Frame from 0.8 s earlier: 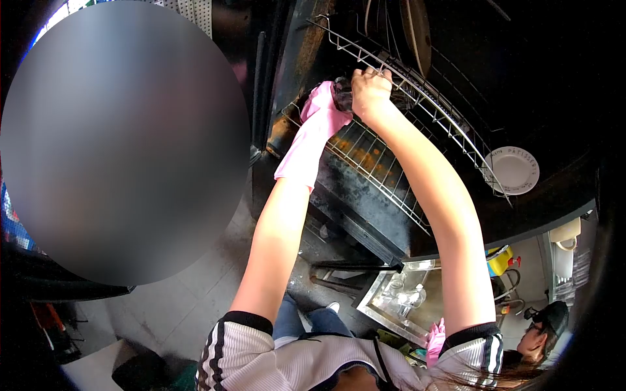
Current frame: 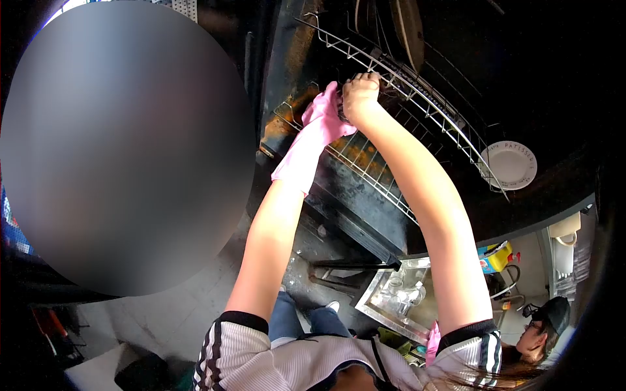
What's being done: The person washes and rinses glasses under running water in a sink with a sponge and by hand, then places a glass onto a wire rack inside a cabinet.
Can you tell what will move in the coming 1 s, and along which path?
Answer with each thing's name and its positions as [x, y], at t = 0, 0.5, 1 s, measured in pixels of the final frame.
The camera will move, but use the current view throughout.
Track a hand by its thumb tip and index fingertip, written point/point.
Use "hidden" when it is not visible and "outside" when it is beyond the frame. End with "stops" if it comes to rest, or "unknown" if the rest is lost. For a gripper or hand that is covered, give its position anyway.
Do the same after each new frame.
clear drinking glass: [344, 101] [351, 82] [341, 81]
left hand: [350, 113]/[341, 87] [340, 100]/[335, 84] [331, 104]/[323, 91]
right hand: [346, 95]/[352, 84] [350, 103]/[325, 90] [354, 120]/[353, 97]

